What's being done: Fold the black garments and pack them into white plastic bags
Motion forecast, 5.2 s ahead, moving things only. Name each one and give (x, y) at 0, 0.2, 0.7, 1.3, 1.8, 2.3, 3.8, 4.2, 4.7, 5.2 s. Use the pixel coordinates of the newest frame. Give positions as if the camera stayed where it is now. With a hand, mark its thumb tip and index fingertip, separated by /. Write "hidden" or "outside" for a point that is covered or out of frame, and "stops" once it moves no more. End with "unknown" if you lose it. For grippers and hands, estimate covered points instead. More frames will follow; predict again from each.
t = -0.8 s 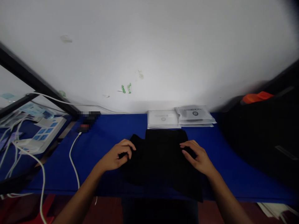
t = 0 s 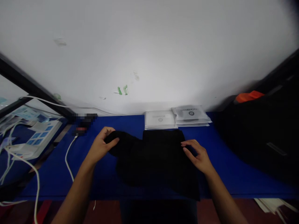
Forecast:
black sock: (149, 148) (156, 147) (158, 152) (169, 152) (168, 155) (175, 159) (168, 157) (167, 158) hidden hidden
white plastic bag with logo: (161, 119) (161, 119) (161, 119) (161, 119) (161, 119) (161, 120) (164, 142) (162, 144) stops
left hand: (120, 138)/(116, 134) (138, 140)/(134, 133) (139, 152)/(134, 146) (164, 167)/(166, 157) (161, 159)/(166, 157) (152, 126)/(153, 125) (155, 160)/(167, 147) (156, 167)/(172, 147) (158, 171)/(173, 148) (156, 173)/(171, 159)
right hand: (184, 149)/(182, 145) (183, 149)/(181, 145) (183, 149)/(180, 146) (183, 151)/(180, 147) (179, 162)/(170, 146) (191, 172)/(179, 162) (179, 162)/(170, 147) (170, 158)/(164, 148) unknown

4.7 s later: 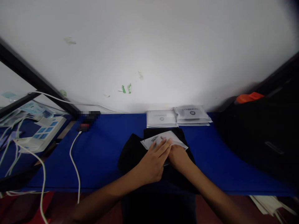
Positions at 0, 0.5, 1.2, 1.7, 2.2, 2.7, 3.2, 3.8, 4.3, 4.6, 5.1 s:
black sock: hidden hidden (171, 144) (163, 149) hidden hidden hidden hidden hidden hidden hidden
black sock: (133, 151) (133, 151) (133, 151) (133, 151) (133, 151) (133, 151) (155, 159) (158, 150) (162, 143) (161, 154) (157, 153)
white plastic bag with logo: (164, 142) (164, 143) (168, 143) (160, 146) (164, 141) (193, 112) stops
left hand: (159, 167)/(174, 145) (157, 168)/(172, 155) (154, 157)/(158, 160) (147, 158)/(151, 161) (149, 161)/(149, 149) (143, 181)/(145, 150) (130, 169)/(137, 165) (132, 144)/(131, 143) (144, 134)/(145, 133) (144, 163)/(145, 163) (127, 144)/(129, 146)

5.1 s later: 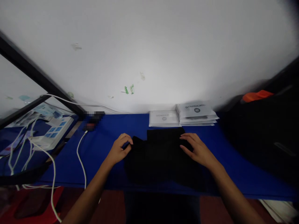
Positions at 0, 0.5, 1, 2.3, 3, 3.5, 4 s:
black sock: (158, 151) (158, 152) (153, 145) (173, 150) (172, 153) (170, 151) (167, 148)
left hand: (130, 144)/(132, 145) (131, 157)/(130, 151) (128, 136)/(123, 132) (172, 159)/(171, 149) (168, 153)/(174, 151) (162, 151)/(167, 146) (159, 146)/(162, 142)
right hand: (182, 146)/(180, 140) (181, 149)/(180, 140) (184, 146)/(183, 139) (185, 147)/(183, 141) (175, 161)/(170, 145) (188, 169)/(170, 146) (185, 161)/(173, 160)

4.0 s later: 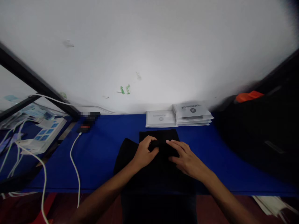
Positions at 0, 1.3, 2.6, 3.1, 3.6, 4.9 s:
white plastic bag with logo: (161, 119) (158, 125) (159, 144) (159, 144) (155, 143) (194, 107)
left hand: (156, 146)/(158, 143) (153, 134)/(156, 128) (157, 168)/(171, 155) (148, 161)/(155, 162) (146, 155)/(150, 157) (150, 175)/(150, 156)
right hand: (181, 161)/(170, 160) (173, 158)/(170, 155) unknown

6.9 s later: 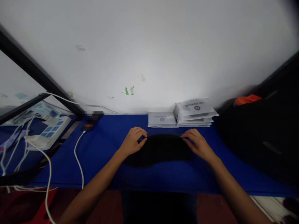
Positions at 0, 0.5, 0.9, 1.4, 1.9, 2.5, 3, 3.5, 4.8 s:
black sock: (160, 148) (153, 153) (153, 153) (153, 154) (150, 151) (148, 149) (164, 154) (165, 170) hidden
white plastic bag with logo: (162, 119) (162, 119) (162, 119) (162, 119) (162, 119) (162, 119) (162, 119) (163, 120) (158, 138)
left hand: (146, 140)/(147, 140) (131, 142)/(130, 137) (129, 150)/(130, 153) (128, 153)/(124, 152) (139, 142)/(139, 136) (135, 145)/(134, 143) (165, 178)/(166, 160) (157, 125)/(157, 126) (152, 162)/(169, 150)
right hand: (184, 141)/(180, 139) (182, 153)/(180, 152) (180, 152)/(178, 151) (183, 150)/(181, 148) (185, 150)/(183, 147) (184, 150)/(183, 148) (169, 167)/(166, 146) (174, 189)/(160, 175) (158, 148)/(151, 143)

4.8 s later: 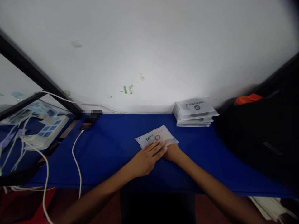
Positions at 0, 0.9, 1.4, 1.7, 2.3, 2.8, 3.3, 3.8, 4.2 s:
white plastic bag with logo: (157, 138) (150, 141) (146, 141) (142, 145) (170, 129) (197, 104) stops
left hand: (151, 162)/(168, 150) (151, 154)/(156, 155) (150, 153)/(156, 154) (137, 148)/(140, 151) (153, 151)/(157, 147) (150, 132)/(150, 129) (155, 132)/(153, 122) unknown
right hand: (156, 147)/(150, 142) (159, 153)/(156, 152) (157, 155)/(152, 154) (165, 145)/(160, 144) (184, 130)/(173, 120) (192, 114)/(193, 103) (159, 136)/(155, 128) (158, 133)/(157, 124) (158, 133)/(157, 124)

